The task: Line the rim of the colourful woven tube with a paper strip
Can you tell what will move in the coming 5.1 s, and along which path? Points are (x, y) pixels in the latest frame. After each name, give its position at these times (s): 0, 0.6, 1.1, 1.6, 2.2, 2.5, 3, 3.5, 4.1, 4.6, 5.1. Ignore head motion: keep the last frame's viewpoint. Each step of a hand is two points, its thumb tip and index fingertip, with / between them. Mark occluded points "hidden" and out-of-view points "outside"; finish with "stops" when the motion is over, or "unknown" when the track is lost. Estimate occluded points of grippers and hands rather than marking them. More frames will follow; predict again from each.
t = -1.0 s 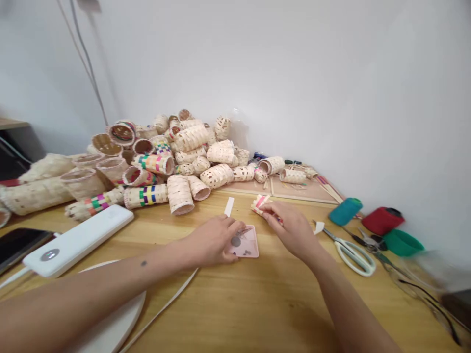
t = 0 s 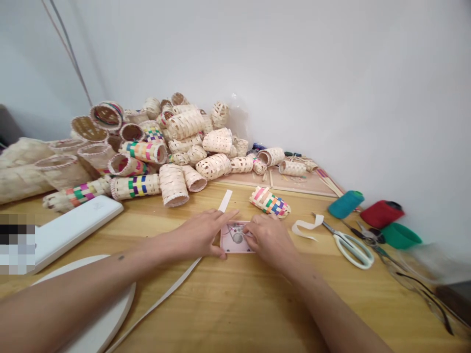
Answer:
left hand: (226, 258)/(239, 213) (225, 256)/(237, 212) (225, 256)/(237, 213) (230, 252)/(235, 210) (225, 252)/(236, 209) (226, 253)/(238, 209) (227, 253)/(238, 210) (239, 222)/(241, 223) (231, 214)/(228, 221) (231, 215)/(228, 221) (235, 227)/(230, 234)
right hand: (246, 233)/(248, 236) (256, 222)/(254, 223) (243, 229)/(245, 232) (251, 227)/(251, 231) (257, 225)/(258, 231) (252, 228)/(254, 234) (259, 220)/(258, 228) (247, 227)/(247, 234) (262, 212)/(251, 210) (249, 228)/(242, 226) (255, 223)/(255, 228)

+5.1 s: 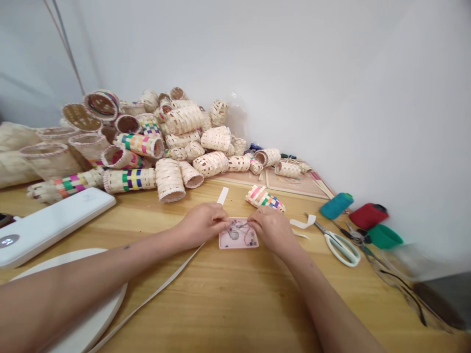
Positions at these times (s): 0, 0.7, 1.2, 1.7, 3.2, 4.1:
left hand: (231, 223)/(226, 231) (225, 227)/(227, 230) (230, 216)/(230, 219) (226, 211)/(226, 211) (232, 236)/(233, 209) (238, 225)/(233, 232)
right hand: (250, 221)/(251, 226) (250, 218)/(249, 221) (237, 224)/(234, 224) (243, 218)/(240, 218) (237, 214)/(240, 221) (234, 217)/(233, 218)

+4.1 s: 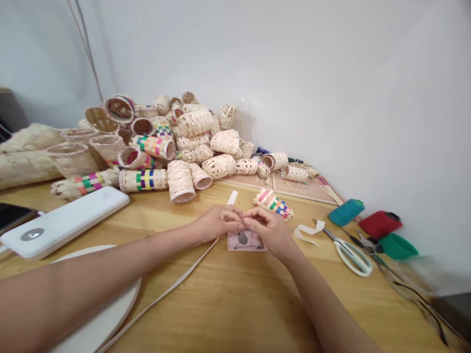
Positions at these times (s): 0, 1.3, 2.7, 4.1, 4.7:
right hand: (244, 220)/(242, 221) (255, 212)/(257, 222) (251, 215)/(248, 216) (252, 214)/(250, 216) (258, 210)/(256, 213)

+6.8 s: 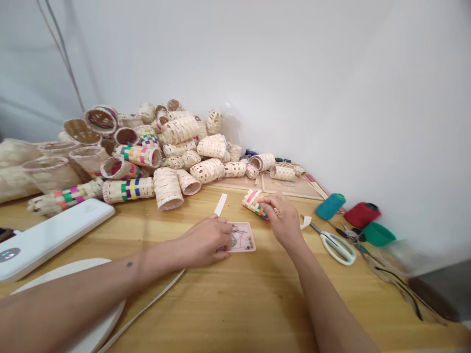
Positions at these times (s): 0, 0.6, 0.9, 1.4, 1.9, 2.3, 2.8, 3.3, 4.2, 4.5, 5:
pink needle case: (240, 237) (252, 221) (243, 195) (238, 205) (241, 210) (289, 185) (294, 189) (298, 193) stops
colourful woven tube: (257, 203) (257, 203) (257, 203) (257, 203) (257, 203) (257, 203) (257, 203) (257, 203) (256, 199) (250, 211) (252, 219)
left hand: (229, 256)/(223, 253) (240, 228)/(234, 234) (233, 201)/(225, 205) (227, 211)/(220, 216) (236, 219)/(236, 216) (215, 240)/(227, 215) (212, 234)/(224, 219) (244, 227)/(240, 225) (228, 242)/(227, 250) stops
right hand: (263, 202)/(257, 205) (285, 194)/(281, 194) (280, 197)/(277, 196) (256, 212)/(245, 211) (247, 221)/(246, 226) (295, 191)/(295, 195) (293, 186)/(290, 188) (239, 233)/(246, 191) (256, 211)/(261, 191) (247, 218)/(257, 194) (289, 213)/(283, 202)

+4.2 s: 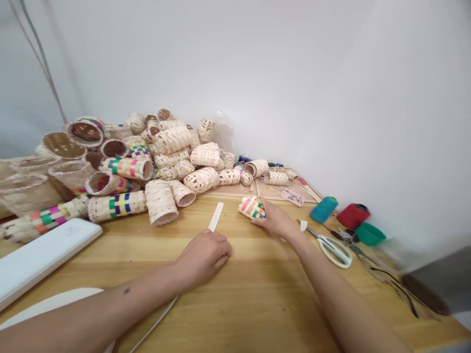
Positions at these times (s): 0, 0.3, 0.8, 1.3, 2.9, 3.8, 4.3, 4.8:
colourful woven tube: (253, 208) (248, 222) (251, 234) stops
short paper strip: (303, 226) (303, 226) (303, 226) (284, 246) (259, 272) stops
teal thread spool: (324, 209) (324, 209) (324, 209) (324, 209) (324, 210) (244, 235) (228, 228) (235, 220)
left hand: (228, 256)/(226, 264) (229, 257)/(227, 264) (226, 256)/(227, 263) (231, 244)/(227, 246) (226, 254)/(224, 262) (226, 244)/(239, 209) (217, 218)/(239, 221) (219, 222)/(231, 205)
right hand: (254, 220)/(257, 199) (245, 228)/(254, 203) (287, 220)/(280, 209) (284, 236)/(280, 241) (319, 203)/(321, 201) (243, 232)/(248, 210) (255, 211)/(243, 222) (240, 207)/(246, 205)

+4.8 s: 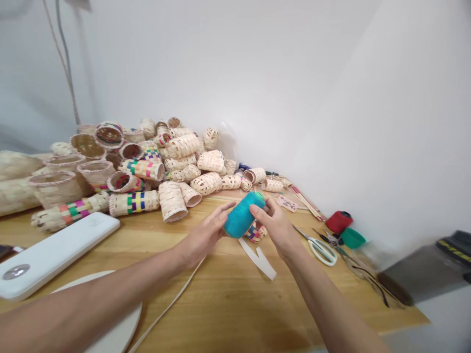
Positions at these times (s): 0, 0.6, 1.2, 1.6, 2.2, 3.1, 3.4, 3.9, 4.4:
teal thread spool: (244, 215) (234, 218) (251, 216) (248, 221) (246, 226) (255, 229) (256, 229) (257, 234) (250, 230)
left hand: (232, 216)/(239, 204) (223, 209)/(241, 229) (241, 231)/(236, 224) (238, 227)/(234, 235) (242, 228)/(234, 229) (246, 234)/(239, 231) (240, 223)/(234, 231) (245, 240)/(244, 239) (238, 236)/(235, 241)
right hand: (249, 205)/(251, 204) (256, 207)/(240, 207) (261, 203)/(257, 204) (252, 204)/(255, 208) (241, 217)/(249, 209) (238, 240)/(255, 214) (241, 238)/(257, 214) (244, 239)/(258, 215) (237, 239)/(252, 212)

